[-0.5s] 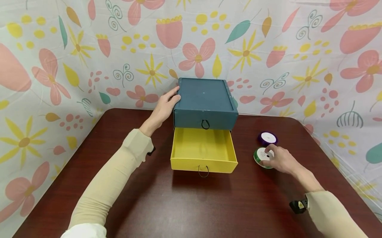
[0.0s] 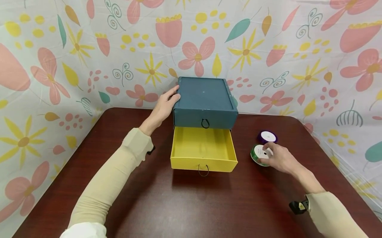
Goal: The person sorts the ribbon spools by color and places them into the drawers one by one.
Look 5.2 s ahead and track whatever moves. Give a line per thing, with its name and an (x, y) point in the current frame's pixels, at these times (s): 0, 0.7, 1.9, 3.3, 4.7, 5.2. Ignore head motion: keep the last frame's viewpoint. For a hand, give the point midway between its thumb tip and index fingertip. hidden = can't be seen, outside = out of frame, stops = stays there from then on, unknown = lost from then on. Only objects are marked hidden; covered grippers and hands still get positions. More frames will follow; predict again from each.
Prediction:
green ribbon spool: (261, 155) (256, 150) (246, 139) (214, 143) (205, 146) (207, 145)
right hand: (266, 155) (261, 150) (250, 139) (217, 144) (208, 145) (213, 154)

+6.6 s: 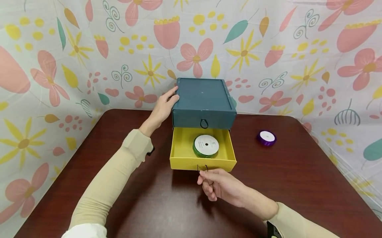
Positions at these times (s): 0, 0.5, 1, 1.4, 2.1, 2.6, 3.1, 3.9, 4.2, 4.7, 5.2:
yellow drawer with black loop handle: (202, 150) (203, 150) (202, 149) (203, 148) (203, 146) (203, 144) (202, 142) (202, 141) stops
right hand: (206, 179) (206, 178) (206, 176) (206, 174) (206, 171) (206, 166) (205, 161) (204, 155) (204, 153) (203, 151) (203, 147)

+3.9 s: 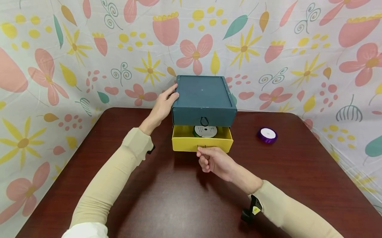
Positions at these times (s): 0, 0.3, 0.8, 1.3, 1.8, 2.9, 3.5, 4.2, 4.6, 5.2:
right hand: (204, 153) (204, 151) (204, 148) (203, 145) (203, 142) (202, 140) (204, 152) (202, 153) (202, 154) (203, 157)

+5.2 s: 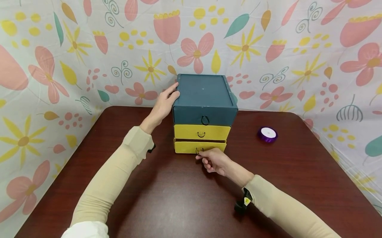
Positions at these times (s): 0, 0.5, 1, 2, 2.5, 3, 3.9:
yellow drawer with black loop handle: (200, 147) (200, 148) (200, 150) (201, 154) (200, 157) stops
right hand: (203, 156) (203, 160) (204, 164) (204, 174) (203, 180) (203, 183) (254, 126)

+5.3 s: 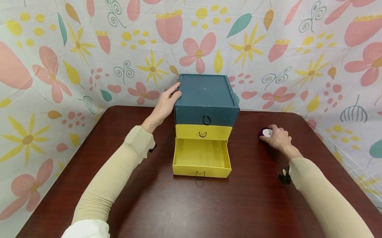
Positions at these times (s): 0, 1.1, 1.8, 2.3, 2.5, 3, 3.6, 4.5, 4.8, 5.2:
purple ribbon spool: (267, 134) (255, 139) (243, 141) (237, 146) (233, 148) (220, 151) (211, 152) (207, 152) (206, 156) (207, 152)
right hand: (271, 132) (257, 138) (245, 140) (239, 146) (235, 148) (222, 152) (213, 156) (210, 154) (212, 152) (218, 165)

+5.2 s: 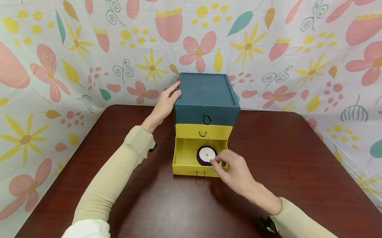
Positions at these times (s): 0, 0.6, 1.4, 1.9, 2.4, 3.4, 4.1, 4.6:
yellow drawer with black loop handle: (202, 157) (202, 157) (202, 158) (202, 156) (202, 155) (202, 151) (202, 149) (202, 148)
right hand: (218, 165) (205, 180) (206, 182) (206, 179) (206, 176) (205, 168) (205, 163) (205, 160)

